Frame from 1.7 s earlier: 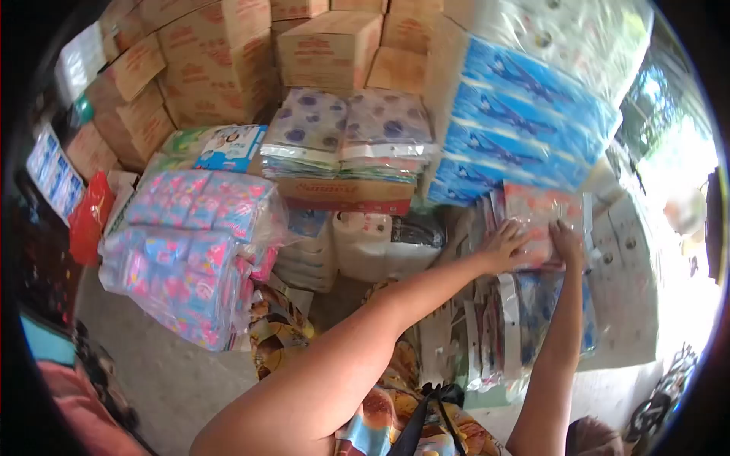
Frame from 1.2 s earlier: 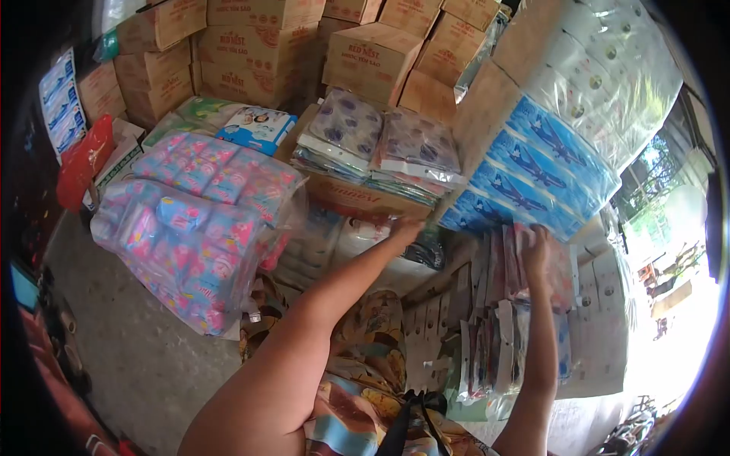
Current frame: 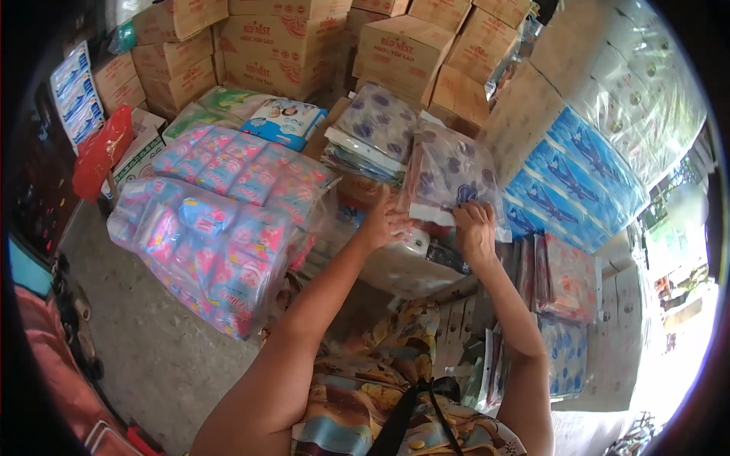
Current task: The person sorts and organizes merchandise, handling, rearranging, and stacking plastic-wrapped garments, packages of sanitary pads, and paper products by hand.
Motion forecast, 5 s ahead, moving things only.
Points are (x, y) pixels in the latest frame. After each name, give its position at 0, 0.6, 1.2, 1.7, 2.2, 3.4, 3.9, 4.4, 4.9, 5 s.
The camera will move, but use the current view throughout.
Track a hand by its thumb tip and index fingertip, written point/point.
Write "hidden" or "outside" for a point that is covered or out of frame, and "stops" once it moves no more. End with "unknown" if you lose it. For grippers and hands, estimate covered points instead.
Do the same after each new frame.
bundle of wrapped garments with navy circles: (454, 176) (460, 220) (483, 235) (527, 288) (596, 361) (582, 368) (580, 371) (581, 370) (572, 365) (568, 358)
left hand: (388, 189)/(403, 206) (435, 210)/(439, 216) (455, 233)/(460, 211) (502, 262)/(506, 251) (598, 321)/(596, 290) (545, 364)/(559, 343) (534, 366)/(553, 344) (524, 367)/(544, 344) (496, 312)/(498, 296) (483, 284)/(480, 275)
right hand: (464, 223)/(459, 212) (464, 284)/(459, 270) (548, 260)/(530, 252) (590, 311)/(572, 287) (598, 388)/(600, 382) (583, 337)/(592, 333) (581, 339)/(591, 334) (578, 340)/(589, 336) (579, 347)/(589, 343) (579, 347)/(589, 341)

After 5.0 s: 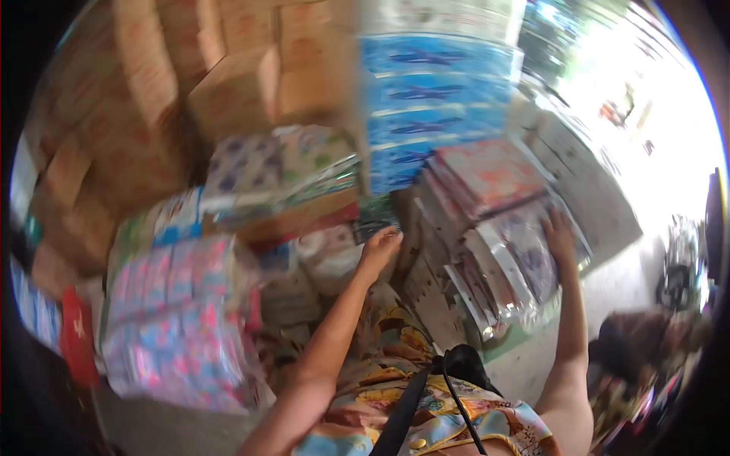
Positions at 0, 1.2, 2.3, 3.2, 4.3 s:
bundle of wrapped garments with purple dots: (244, 166) (232, 169) (271, 212) (291, 220) (309, 216)
left hand: (400, 236)/(397, 230) (277, 242)/(282, 240) (233, 249)/(259, 227) (266, 250)/(260, 237) (272, 238)/(259, 215)
right hand: (544, 221)/(552, 209) (258, 209)/(238, 188) (332, 213)/(315, 211) (342, 214)/(350, 181) (348, 221)/(344, 184)

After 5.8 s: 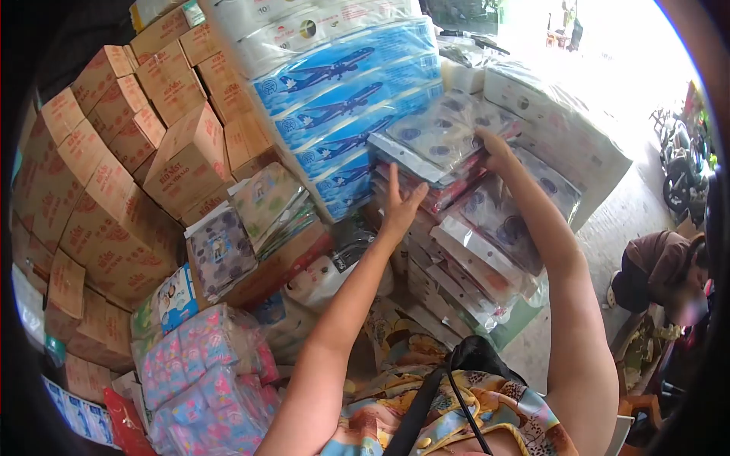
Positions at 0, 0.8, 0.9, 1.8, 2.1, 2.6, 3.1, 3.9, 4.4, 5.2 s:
green-dotted garment packs with blue label: (269, 201) (269, 201) (269, 201) (252, 202) (248, 209) (267, 251) (293, 266) (525, 194) (521, 190) (514, 192)
left hand: (425, 185)/(393, 165) (367, 209)/(355, 199) (336, 218)/(334, 215) (261, 265)/(272, 262) (255, 266)/(268, 263) (263, 274)/(271, 265) (266, 297)/(276, 276) (467, 206)/(461, 190) (451, 215)/(441, 196) (382, 344)/(371, 333)
right hand: (474, 126)/(466, 131) (445, 142)/(450, 124) (422, 147)/(422, 122) (268, 232)/(263, 229) (264, 235)/(261, 233) (300, 298)/(291, 294) (317, 237)/(325, 209) (573, 188)/(565, 188) (567, 183)/(576, 179) outside

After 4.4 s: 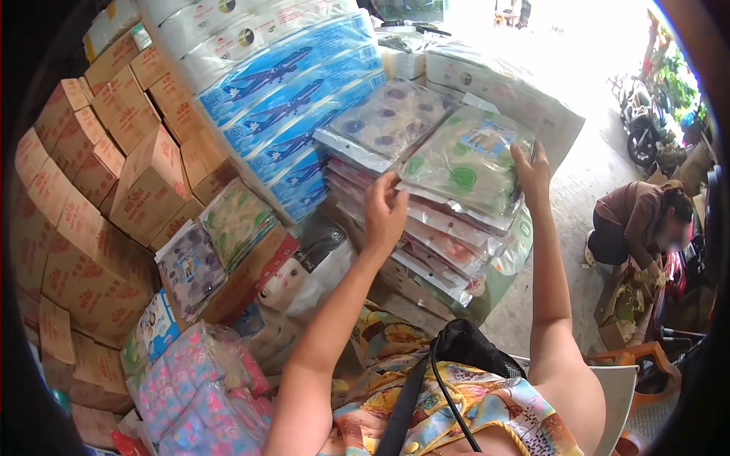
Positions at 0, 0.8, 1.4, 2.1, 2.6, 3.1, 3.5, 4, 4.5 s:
bundle of wrapped garments with green circles: (237, 221) (237, 221) (237, 221) (237, 221) (233, 220) (234, 219) (251, 238) (266, 264) (275, 273)
left hand: (403, 194)/(391, 178) (361, 335)/(349, 327) (384, 321)/(373, 305) (247, 265)/(251, 262) (251, 267)/(257, 266) (244, 271)/(253, 270) (223, 279)/(244, 267) (253, 296)/(258, 287) (256, 321)/(262, 308)
right hand: (518, 147)/(527, 141) outside (250, 451)/(247, 444) (248, 243)/(236, 237) (248, 247)/(234, 244) (247, 245)/(240, 241) (279, 259)/(264, 257) (299, 293)/(287, 284) (293, 258)/(300, 239)

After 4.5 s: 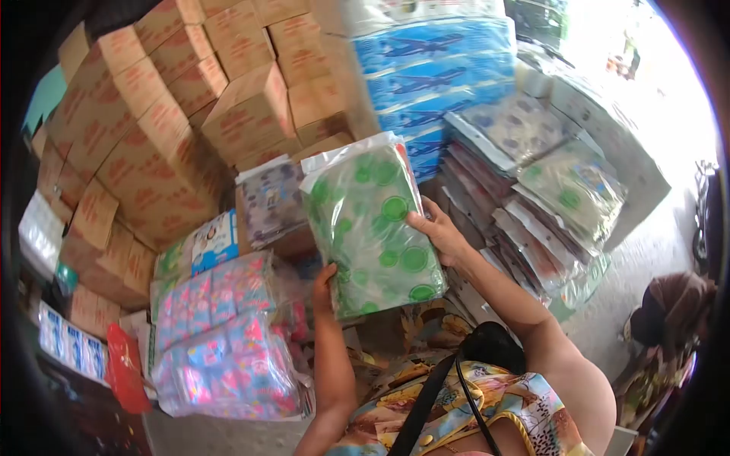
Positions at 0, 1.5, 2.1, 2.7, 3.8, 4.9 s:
bundle of wrapped garments with green circles: (371, 228) (522, 113) (514, 115) (505, 115) stops
left hand: (336, 266)/(346, 256) (516, 135)/(482, 107) (522, 160)/(505, 134) (537, 210)/(524, 180) (293, 237)/(297, 234) (299, 218)/(306, 221)
right hand: (413, 215)/(414, 203) (557, 101)/(572, 103) (549, 122)/(563, 105) (570, 167)/(577, 154) (296, 194)/(299, 194) (306, 197)/(308, 200)

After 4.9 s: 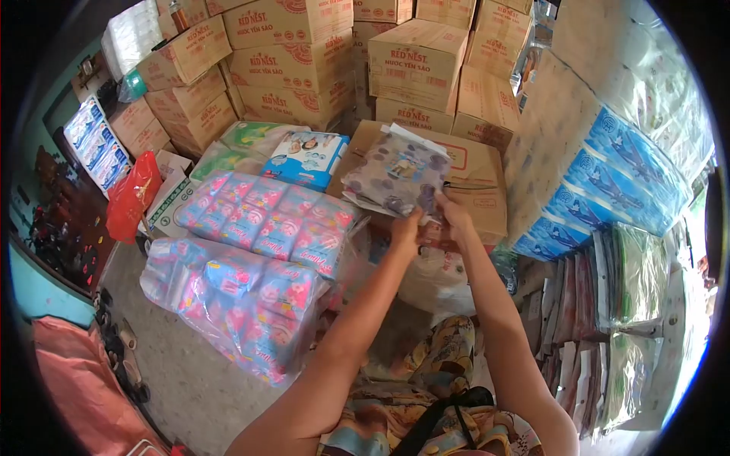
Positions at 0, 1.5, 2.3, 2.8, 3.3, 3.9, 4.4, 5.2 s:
purple-dotted garment packs with blue label: (398, 172) (454, 318) (475, 324) (534, 344) (636, 386) (647, 379) (648, 385) (626, 384)
left hand: (418, 208)/(420, 213) (417, 281)/(428, 277) (446, 309)/(445, 296) (487, 272)/(499, 260) (622, 322)/(627, 321) (623, 358)/(618, 325) (637, 377)/(654, 336) (604, 389)/(625, 359)
right hand: (438, 193)/(436, 196) (490, 306)/(489, 292) (502, 338)/(507, 312) (538, 376)/(558, 351) (666, 389)/(664, 378) (654, 401)/(651, 391) (674, 351)/(685, 342) (651, 358)/(655, 348)

